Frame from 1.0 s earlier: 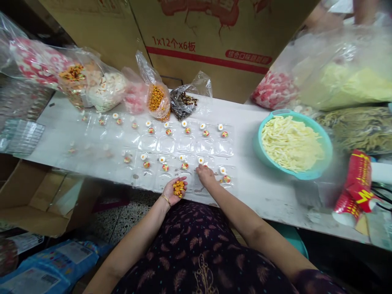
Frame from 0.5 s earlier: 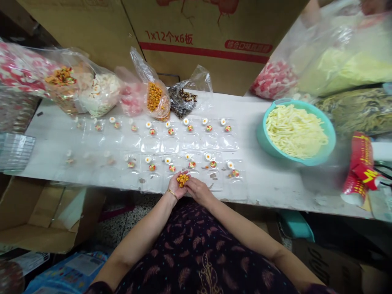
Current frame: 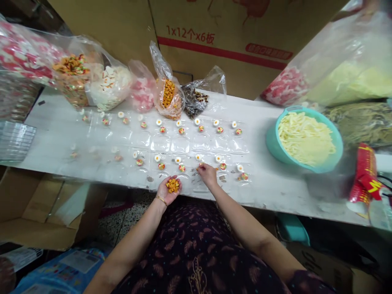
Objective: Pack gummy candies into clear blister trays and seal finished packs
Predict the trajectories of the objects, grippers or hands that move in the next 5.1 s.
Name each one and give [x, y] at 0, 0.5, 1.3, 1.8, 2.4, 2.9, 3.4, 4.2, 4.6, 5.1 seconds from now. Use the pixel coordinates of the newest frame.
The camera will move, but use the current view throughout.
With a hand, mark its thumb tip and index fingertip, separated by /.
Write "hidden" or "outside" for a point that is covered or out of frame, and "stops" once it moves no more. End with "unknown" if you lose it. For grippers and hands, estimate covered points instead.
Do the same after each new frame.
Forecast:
handful of orange gummy candies: [173, 185] [172, 183] [158, 193] [158, 189] [152, 190] [133, 194] [125, 194] [113, 196] [134, 186] [183, 169]
left hand: [171, 177]/[175, 176] [169, 176]/[173, 175] [155, 186]/[158, 184] [155, 182]/[159, 180] [151, 184]/[153, 181] [132, 187]/[135, 184] [125, 186]/[128, 183] [112, 190]/[115, 186] [133, 179]/[136, 175] [183, 164]/[185, 162]
right hand: [199, 169]/[198, 168] [186, 175]/[183, 173] [178, 172]/[175, 174] [178, 171]/[176, 174] [163, 180]/[161, 180] [158, 173]/[157, 174] [138, 176]/[137, 178] [138, 170]/[136, 168] [142, 183]/[138, 182] [213, 157]/[211, 156]

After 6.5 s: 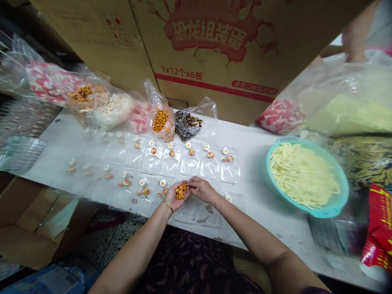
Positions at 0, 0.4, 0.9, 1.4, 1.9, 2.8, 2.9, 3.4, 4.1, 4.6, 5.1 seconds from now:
handful of orange gummy candies: [181, 192] [171, 193] [167, 198] [170, 199] [154, 206] [156, 198] [148, 197] [110, 188] [118, 193] [101, 188] [100, 181]
left hand: [183, 184]/[186, 181] [174, 186]/[176, 184] [168, 189]/[172, 186] [172, 189]/[174, 187] [157, 194]/[157, 195] [157, 186]/[160, 187] [151, 186]/[154, 185] [116, 178]/[121, 177] [124, 184]/[127, 183] [107, 180]/[111, 178] [107, 173]/[106, 172]
right hand: [191, 188]/[185, 188] [205, 162]/[201, 162] [209, 156]/[206, 155] [176, 186]/[174, 187] [187, 153]/[187, 154] [165, 177]/[162, 179] [169, 165]/[166, 166] [169, 154]/[169, 154] [150, 164]/[153, 165] [153, 155]/[153, 156] [108, 177]/[104, 176]

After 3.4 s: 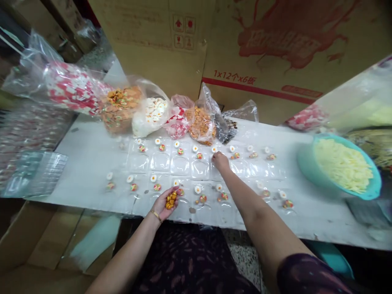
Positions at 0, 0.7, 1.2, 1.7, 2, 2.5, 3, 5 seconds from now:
handful of orange gummy candies: [171, 199] [179, 204] [160, 202] [157, 194] [157, 192] [145, 189] [140, 191] [110, 201]
left hand: [175, 188]/[179, 187] [182, 193]/[185, 191] [163, 191]/[167, 189] [160, 184]/[161, 183] [161, 184]/[163, 182] [148, 180]/[150, 177] [143, 180]/[145, 178] [112, 192]/[115, 186]
right hand: [216, 158]/[213, 157] [204, 170]/[204, 170] [196, 159]/[195, 160] [164, 188]/[158, 188] [164, 190]/[160, 190] [178, 154]/[178, 156] [155, 171]/[152, 170] unknown

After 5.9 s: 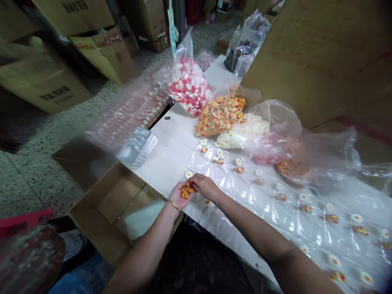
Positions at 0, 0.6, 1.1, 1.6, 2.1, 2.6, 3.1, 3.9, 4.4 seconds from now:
handful of orange gummy candies: [186, 190] [166, 198] [174, 201] [163, 219] [165, 218] [174, 230] [173, 231] [186, 222] [196, 224]
left hand: [188, 181]/[189, 179] [167, 190]/[170, 185] [177, 192]/[180, 187] [165, 210]/[167, 205] [168, 210]/[171, 205] [181, 219]/[184, 217] [179, 218]/[183, 216] [190, 210]/[197, 208] [201, 216]/[206, 216]
right hand: [193, 185]/[187, 184] [201, 153]/[199, 153] [180, 201]/[175, 199] [182, 188]/[179, 190] [182, 195]/[177, 192] [202, 213]/[200, 211] [200, 196]/[200, 198] [192, 224]/[187, 217] [221, 218]/[219, 215]

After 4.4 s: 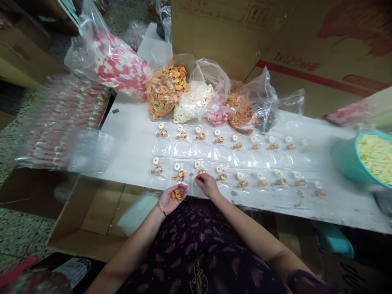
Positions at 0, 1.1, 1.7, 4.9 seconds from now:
handful of orange gummy candies: [176, 194] [192, 190] [252, 157] hidden
left hand: [179, 187]/[182, 185] [191, 186]/[193, 181] [171, 188]/[168, 186] [253, 147]/[260, 149]
right hand: [196, 181]/[194, 180] [194, 177]/[187, 181] [258, 150]/[255, 150] [269, 150]/[268, 148]

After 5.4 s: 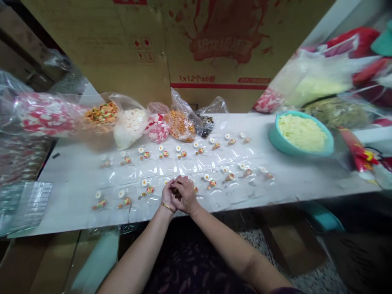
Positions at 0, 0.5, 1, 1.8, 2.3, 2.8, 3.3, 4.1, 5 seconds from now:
handful of dark brown gummy candies: [176, 192] [195, 190] [231, 176] [247, 182] [259, 188] [243, 194] [245, 190] [228, 195] [224, 190]
left hand: [175, 179]/[181, 177] [191, 182]/[196, 180] [226, 170]/[230, 166] [245, 173]/[248, 174] [263, 182]/[263, 181] [247, 186]/[244, 182] [249, 181]/[247, 176] [228, 186]/[226, 183] [222, 183]/[224, 180]
right hand: [173, 196]/[170, 186] [212, 180]/[207, 177] [245, 178]/[243, 178] [269, 168]/[265, 168] [260, 178]/[257, 179] [249, 164]/[245, 165] [247, 179]/[243, 181] [233, 172]/[228, 173] [232, 182]/[229, 184]

